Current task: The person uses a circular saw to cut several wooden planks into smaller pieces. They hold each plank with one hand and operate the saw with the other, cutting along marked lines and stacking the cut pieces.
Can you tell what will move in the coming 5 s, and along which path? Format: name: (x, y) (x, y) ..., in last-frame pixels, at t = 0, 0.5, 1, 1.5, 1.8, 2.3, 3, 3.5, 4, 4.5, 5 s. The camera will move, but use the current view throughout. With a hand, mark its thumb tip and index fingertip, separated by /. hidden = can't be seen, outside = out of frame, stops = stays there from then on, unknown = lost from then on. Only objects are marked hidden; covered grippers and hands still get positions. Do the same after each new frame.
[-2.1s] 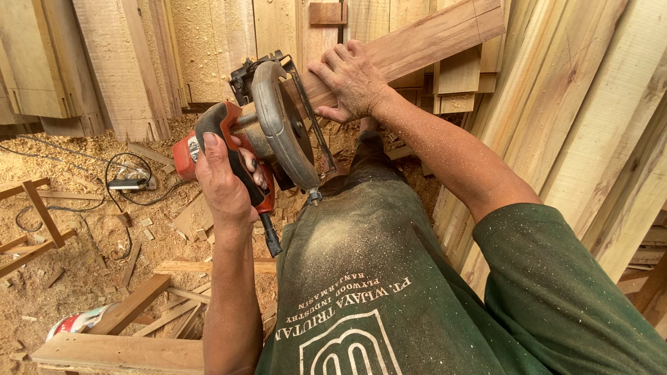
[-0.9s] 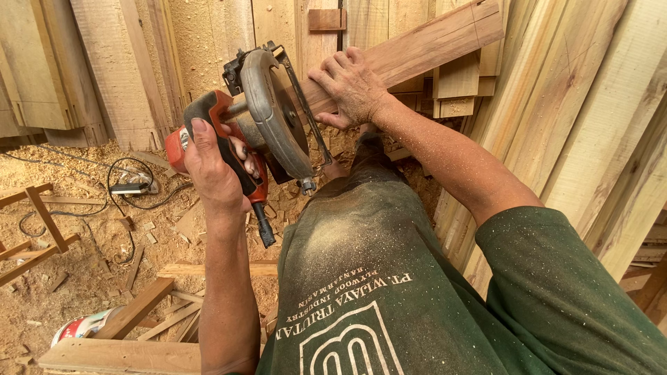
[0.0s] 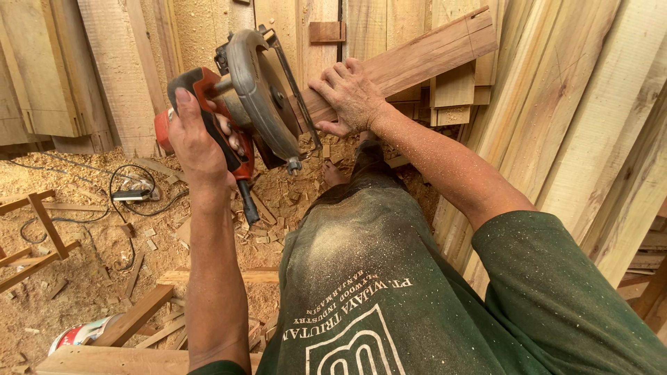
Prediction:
red and grey circular saw: (233, 108) (201, 133) (201, 218) (201, 241) (204, 240) (217, 231) (227, 226) (230, 231) (240, 202) (273, 174) (284, 157)
reddish-brown wooden plank: (382, 74) (378, 81) (391, 75) (387, 86) (378, 69) (399, 72) (380, 68) outside (386, 55) (392, 62) (398, 62)
left hand: (178, 95)/(213, 109) (142, 143)/(188, 139) (166, 241)/(195, 221) (169, 255)/(200, 241) (176, 255)/(205, 241) (186, 246)/(214, 236) (195, 245)/(216, 219) (196, 247)/(217, 226) (210, 220)/(236, 204) (244, 181)/(269, 180) (251, 158)/(276, 159)
right hand: (318, 127)/(315, 83) (319, 131)/(313, 87) (309, 144)/(293, 97) (324, 95)/(333, 60) (362, 59)/(372, 55) (422, 66)/(416, 71) (402, 92)/(371, 47) outside (400, 82)/(385, 27) (374, 94)/(367, 37) (332, 106)/(334, 60)

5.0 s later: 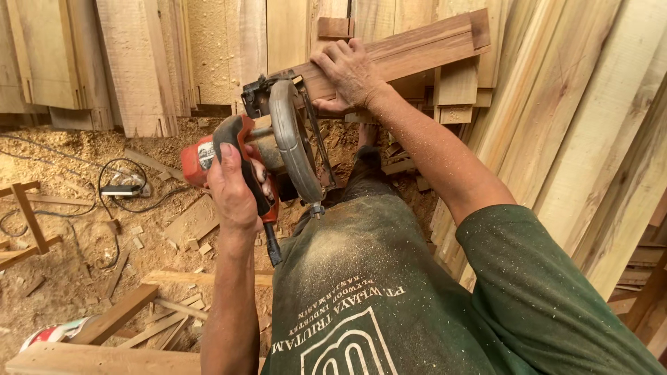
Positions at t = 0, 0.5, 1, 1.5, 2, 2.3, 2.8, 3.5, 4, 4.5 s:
red and grey circular saw: (261, 146) (263, 136) (262, 128) (259, 124) (255, 116) (252, 111) (250, 103) (244, 87) (235, 68) (230, 51)
left hand: (225, 144)/(252, 148) (225, 133)/(251, 135) (228, 126)/(251, 137) (224, 123)/(245, 130) (220, 114)/(244, 125) (216, 108)/(241, 121) (210, 98)/(236, 109) (206, 80)/(232, 95) (194, 51)/(224, 70) (187, 27)/(217, 54)

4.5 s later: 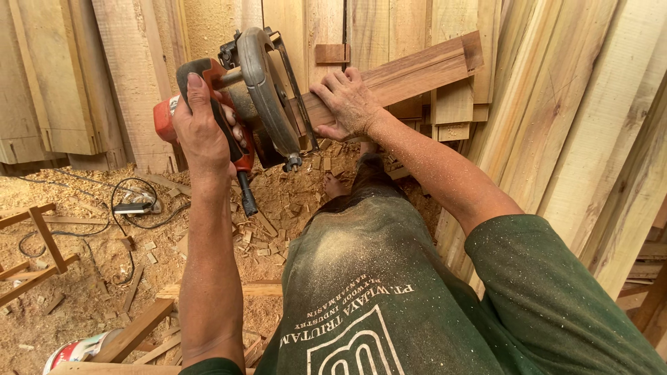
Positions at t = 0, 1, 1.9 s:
red and grey circular saw: (230, 97) (236, 180) (265, 166)
left hand: (190, 79)/(219, 100) (200, 186)/(225, 174) (230, 165)/(247, 160)
right hand: (319, 129)/(316, 86) (337, 103)/(349, 74) (316, 129)/(316, 86)

